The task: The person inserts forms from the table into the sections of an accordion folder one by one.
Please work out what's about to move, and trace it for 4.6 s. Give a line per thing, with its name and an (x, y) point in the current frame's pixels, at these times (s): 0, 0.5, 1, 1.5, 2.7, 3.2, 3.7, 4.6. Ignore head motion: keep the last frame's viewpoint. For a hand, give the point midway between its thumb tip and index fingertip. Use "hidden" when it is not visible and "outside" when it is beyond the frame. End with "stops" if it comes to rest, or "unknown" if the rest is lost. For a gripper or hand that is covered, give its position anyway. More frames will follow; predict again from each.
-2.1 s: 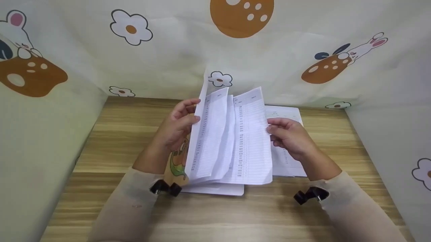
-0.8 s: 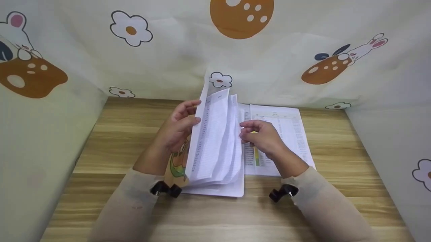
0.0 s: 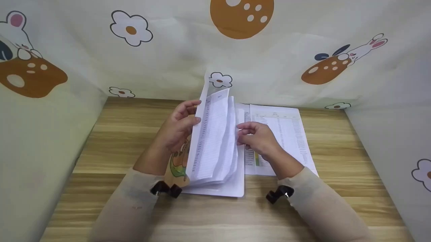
form with yellow-green stripe: (281, 139) (281, 139) (281, 139) (281, 139) (280, 140) (282, 141) (282, 142) (287, 131)
right hand: (235, 135) (250, 132) (278, 132) (293, 129) (294, 132) (300, 135) (303, 136) (313, 131)

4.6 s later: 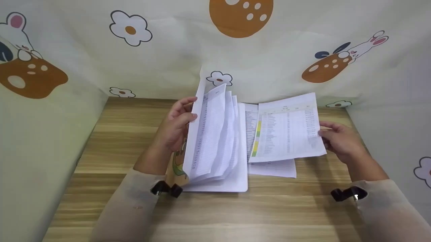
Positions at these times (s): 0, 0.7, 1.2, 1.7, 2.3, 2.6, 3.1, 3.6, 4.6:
form with yellow-green stripe: (288, 130) (288, 128) (287, 128) (280, 132) (267, 135) (261, 136) (257, 133) (252, 135) (247, 140)
right hand: (314, 130) (316, 127) (312, 126) (306, 128) (293, 129) (288, 129) (284, 125) (278, 126) (254, 130)

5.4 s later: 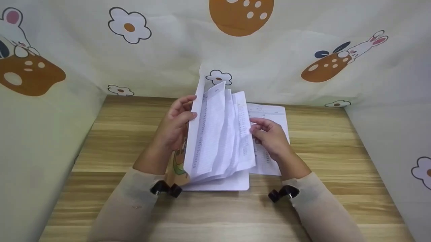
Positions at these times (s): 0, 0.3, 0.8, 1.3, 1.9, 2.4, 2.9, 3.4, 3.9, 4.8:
right hand: (248, 127) (244, 128) (244, 129) (246, 128) (241, 130) (238, 132) (261, 127) (280, 126) (281, 133) (286, 134)

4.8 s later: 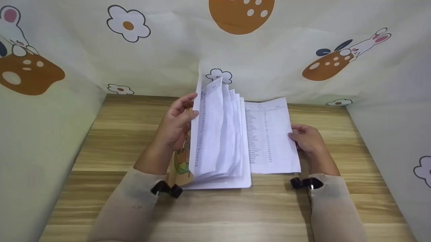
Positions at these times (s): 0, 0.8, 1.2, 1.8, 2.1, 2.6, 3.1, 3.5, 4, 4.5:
white printed form: (268, 136) (276, 132) (282, 128) (282, 127) (277, 128) (268, 131) (259, 132) (260, 132) (258, 132) (255, 134)
right hand: (287, 133) (296, 123) (305, 118) (306, 117) (302, 118) (289, 120) (280, 123) (281, 123) (279, 125) (270, 126)

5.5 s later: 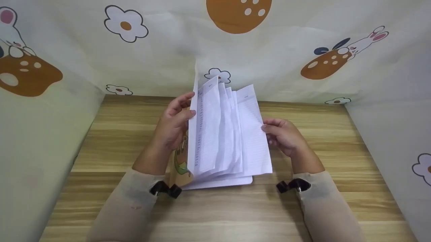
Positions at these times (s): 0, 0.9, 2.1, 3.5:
white printed form: (251, 133) (242, 136) hidden hidden
left hand: (192, 104) (194, 106) (200, 109) (234, 130)
right hand: (258, 128) (242, 129) (254, 124) (259, 120)

